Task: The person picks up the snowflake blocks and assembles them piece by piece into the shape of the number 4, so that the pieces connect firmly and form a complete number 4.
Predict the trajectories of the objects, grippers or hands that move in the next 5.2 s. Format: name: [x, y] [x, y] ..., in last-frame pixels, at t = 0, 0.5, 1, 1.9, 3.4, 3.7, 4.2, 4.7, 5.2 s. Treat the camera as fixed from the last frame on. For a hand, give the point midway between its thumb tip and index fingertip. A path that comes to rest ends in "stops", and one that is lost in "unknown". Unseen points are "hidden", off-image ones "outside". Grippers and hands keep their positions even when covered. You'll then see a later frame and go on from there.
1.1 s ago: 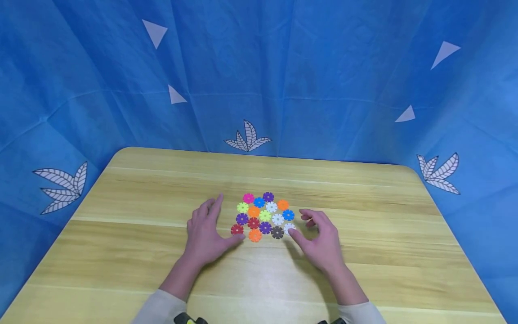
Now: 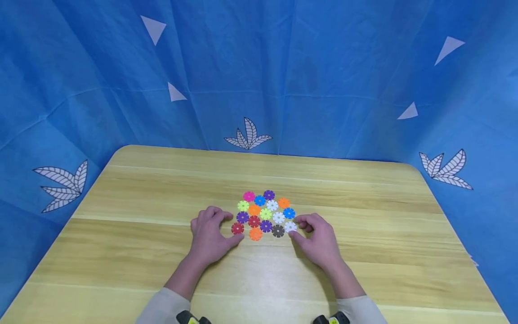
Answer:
red snowflake block: [237, 229] [237, 229] [236, 228] [236, 228] [234, 226] [236, 225] [239, 223] [243, 223] [249, 226]
white snowflake block: [291, 227] [291, 227] [289, 227] [291, 228] [293, 228] [293, 228] [292, 227] [288, 227] [279, 228]

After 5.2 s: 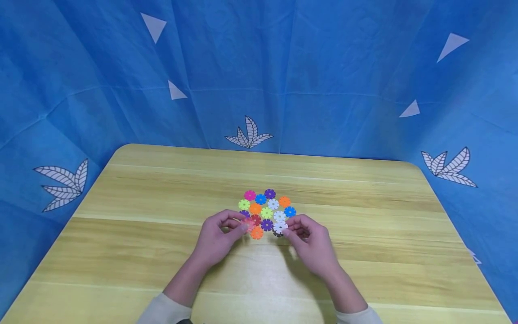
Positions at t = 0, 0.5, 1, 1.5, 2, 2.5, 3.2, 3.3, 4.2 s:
red snowflake block: [249, 225] [254, 229] [256, 229] [258, 230] [259, 230] [258, 234] [258, 236] [258, 236] [249, 232]
white snowflake block: [280, 227] [276, 227] [272, 229] [272, 230] [271, 230] [271, 232] [270, 233] [269, 232] [261, 230]
left hand: [249, 222] [254, 224] [255, 226] [259, 227] stops
right hand: [285, 228] [281, 229] [276, 229] [278, 231] [275, 232] [274, 233] [273, 235] [272, 233] [266, 229]

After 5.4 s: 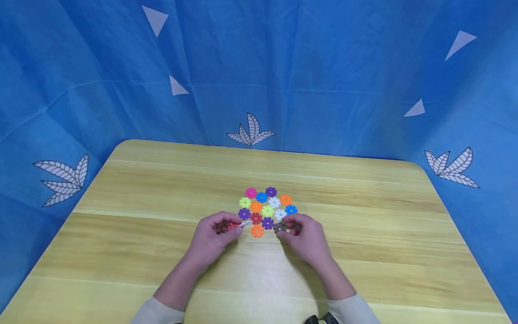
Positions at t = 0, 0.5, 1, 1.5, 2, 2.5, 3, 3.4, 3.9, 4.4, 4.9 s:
white snowflake block: [244, 223] [244, 224] [244, 224] [244, 224] [243, 223] [244, 224] [245, 225] [247, 226] [251, 228] stops
brown snowflake block: [280, 229] [279, 230] [279, 230] [277, 231] [265, 233] [265, 229] [267, 225] [269, 225] [268, 227] stops
right hand: [282, 228] [280, 230] [281, 230] [280, 231] [268, 235] [268, 230] stops

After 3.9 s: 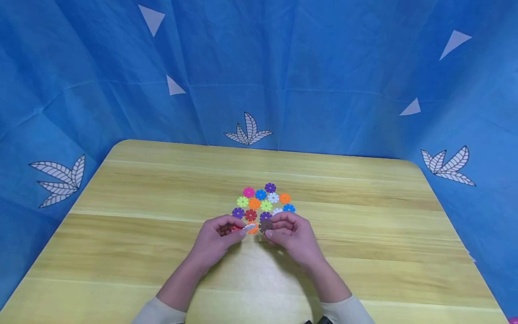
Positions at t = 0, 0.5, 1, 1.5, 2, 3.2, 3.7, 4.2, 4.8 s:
red snowflake block: [236, 230] [238, 231] [237, 231] [236, 232] [236, 232] [231, 230] [227, 228] stops
white snowflake block: [248, 228] [251, 229] [251, 229] [251, 228] [251, 229] [244, 227] [239, 225] stops
brown snowflake block: [265, 227] [263, 229] [263, 229] [263, 228] [263, 228] [255, 226] [251, 223] stops
right hand: [270, 228] [267, 228] [267, 227] [266, 227] [266, 227] [258, 228] [255, 228] stops

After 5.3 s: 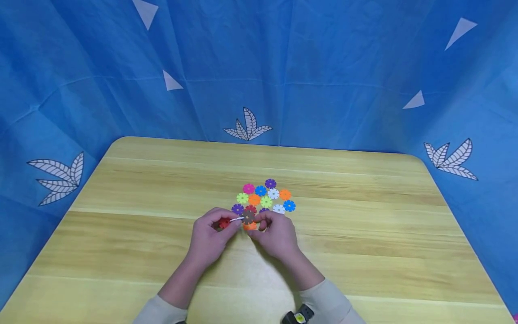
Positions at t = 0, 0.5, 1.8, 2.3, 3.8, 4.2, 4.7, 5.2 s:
red snowflake block: [224, 223] [223, 223] [223, 223] [224, 225] [229, 229] [230, 230] stops
white snowflake block: [236, 219] [236, 218] [235, 219] [236, 222] [241, 226] stops
brown snowflake block: [248, 217] [247, 216] [246, 218] [247, 220] [253, 226] stops
orange snowflake block: [252, 226] [252, 228] [254, 229] [261, 228] [265, 225] stops
left hand: [243, 219] [242, 218] [241, 220] [242, 223] [247, 228] [249, 229] [251, 231] [255, 229]
right hand: [253, 227] [255, 229] [258, 231] [264, 230] [266, 228] stops

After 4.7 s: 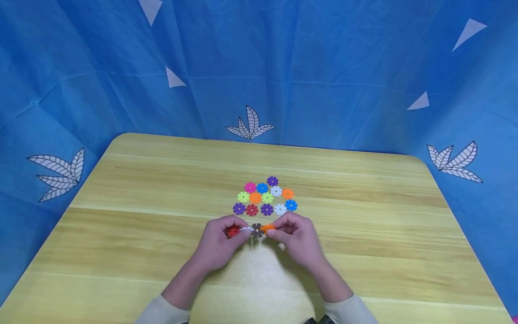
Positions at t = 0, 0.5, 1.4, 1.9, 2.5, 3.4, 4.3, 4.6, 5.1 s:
brown snowflake block: [257, 230] [256, 230] [249, 230] stops
right hand: [271, 231] [270, 230] [271, 229] [291, 211] [294, 204] [292, 205] [290, 207] [292, 208] [299, 208]

